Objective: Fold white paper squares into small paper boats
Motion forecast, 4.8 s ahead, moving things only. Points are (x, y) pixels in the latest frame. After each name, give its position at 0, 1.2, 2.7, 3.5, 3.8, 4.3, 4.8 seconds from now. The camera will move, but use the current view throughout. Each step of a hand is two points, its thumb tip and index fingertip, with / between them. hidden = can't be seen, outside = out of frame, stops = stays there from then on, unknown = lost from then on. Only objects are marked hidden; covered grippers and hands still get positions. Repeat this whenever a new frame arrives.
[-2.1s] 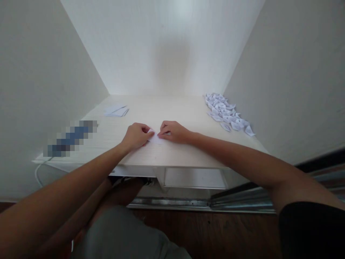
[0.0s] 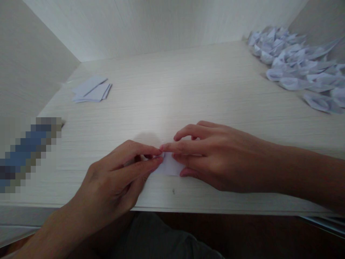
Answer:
left hand: (148, 166)/(170, 163) (154, 164)/(166, 161) (155, 163)/(167, 161) (157, 181)/(168, 162) (150, 201)/(158, 169) (166, 173)/(164, 151) (165, 177)/(163, 150)
right hand: (181, 166)/(175, 165) (182, 167)/(176, 165) (181, 167)/(176, 164) (182, 164)/(170, 159) (179, 180)/(172, 161) (180, 185)/(168, 149) (178, 186)/(169, 148)

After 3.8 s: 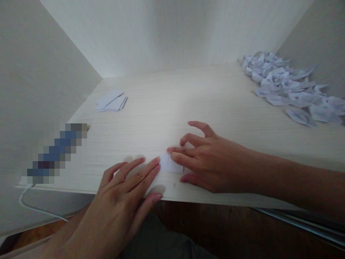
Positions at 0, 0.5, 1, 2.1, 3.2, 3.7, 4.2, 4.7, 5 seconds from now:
white folded paper: (169, 163) (171, 163) (173, 163) (173, 162) (169, 169) (182, 165) (183, 162) (178, 162) (173, 162)
left hand: (156, 193)/(163, 167) (169, 170)/(169, 153) (168, 174)/(167, 152) (176, 173)/(170, 150) (168, 170)/(168, 161) (174, 172)/(180, 162) (178, 174)/(181, 166) (171, 169)/(178, 161) (167, 169)/(175, 162)
right hand: (180, 176)/(174, 161) (180, 180)/(172, 152) (179, 181)/(172, 150) (181, 170)/(176, 152) (182, 164)/(172, 153) (178, 155)/(177, 144) (180, 150)/(182, 152) (183, 156)/(180, 158) (182, 167)/(176, 168)

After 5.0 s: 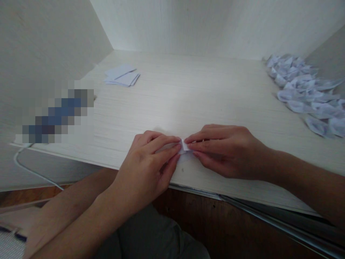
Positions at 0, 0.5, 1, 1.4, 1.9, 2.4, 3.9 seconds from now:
left hand: (176, 153)/(185, 148) (174, 155)/(185, 149) (175, 160)/(185, 151) (178, 164)/(189, 152) (180, 165)/(188, 153) (180, 175)/(187, 153) (175, 174)/(186, 153)
right hand: (195, 153)/(187, 153) (193, 152)/(187, 153) (192, 153)/(186, 153) (193, 151)/(188, 155) (191, 153)/(184, 152) (191, 159)/(181, 155) (208, 173)/(204, 160)

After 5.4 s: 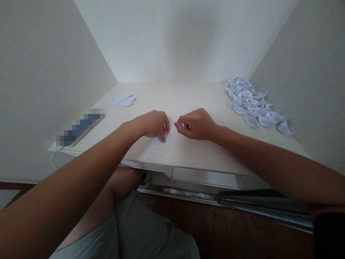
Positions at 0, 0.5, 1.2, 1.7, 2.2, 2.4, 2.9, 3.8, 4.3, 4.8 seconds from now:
white folded paper: (161, 142) (159, 141) (162, 140) (171, 124) (169, 121) (171, 119) (173, 119) (174, 117) (175, 116) (171, 123)
left hand: (163, 141)/(167, 134) (163, 143)/(162, 136) (166, 138)/(164, 133) (173, 123)/(164, 118) (168, 119)/(160, 112) (171, 120)/(166, 114) (174, 122)/(170, 114) (173, 122)/(169, 113) (170, 118)/(166, 114) (170, 117)/(168, 119)
right hand: (176, 124)/(186, 130) (176, 120)/(185, 126) (177, 114)/(184, 122) (173, 123)/(175, 122) (173, 123)/(174, 115) (172, 124)/(174, 118) (169, 121)/(172, 123) (170, 121)/(175, 124) (170, 121)/(174, 122) (169, 129)/(173, 127)

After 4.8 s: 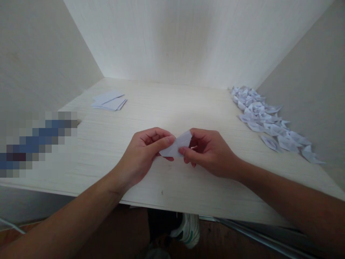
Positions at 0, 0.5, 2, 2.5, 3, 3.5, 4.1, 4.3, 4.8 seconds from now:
white folded paper: (177, 145) (175, 148) (176, 146) (178, 140) (181, 135) (179, 140) stops
left hand: (178, 137)/(174, 140) (176, 138)/(174, 135) (174, 141)/(178, 137) (182, 149)/(181, 136) (181, 144)/(176, 134) (177, 141)/(176, 135) (177, 138)/(176, 135) (176, 139)/(178, 137) (180, 141)/(175, 131)
right hand: (175, 155)/(179, 150) (178, 156)/(181, 150) (173, 152)/(184, 154) (175, 145)/(184, 149) (178, 142)/(183, 116) (175, 146)/(182, 136) (181, 141)/(178, 138) (180, 142)/(179, 140) (176, 144)/(186, 127)

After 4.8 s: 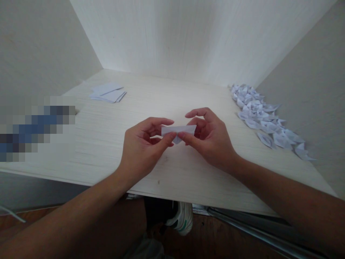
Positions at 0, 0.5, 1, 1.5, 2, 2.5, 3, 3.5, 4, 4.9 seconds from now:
white folded paper: (178, 132) (178, 134) (175, 130) (172, 134) (175, 128) (171, 131) (169, 131) (170, 133) stops
left hand: (179, 133)/(174, 123) (177, 132)/(176, 118) (169, 127)/(165, 109) (175, 133)/(167, 108) (173, 130)/(167, 126) (177, 135)/(176, 127) (176, 134)/(175, 130) (177, 134)/(175, 133) (176, 135)/(174, 130) (178, 137)/(176, 136)
right hand: (175, 136)/(185, 120) (178, 133)/(181, 121) (183, 128)/(187, 116) (179, 133)/(192, 121) (183, 126)/(185, 124) (179, 133)/(177, 128) (176, 133)/(177, 133) (173, 136)/(174, 135) (177, 132)/(176, 135) (177, 137)/(174, 140)

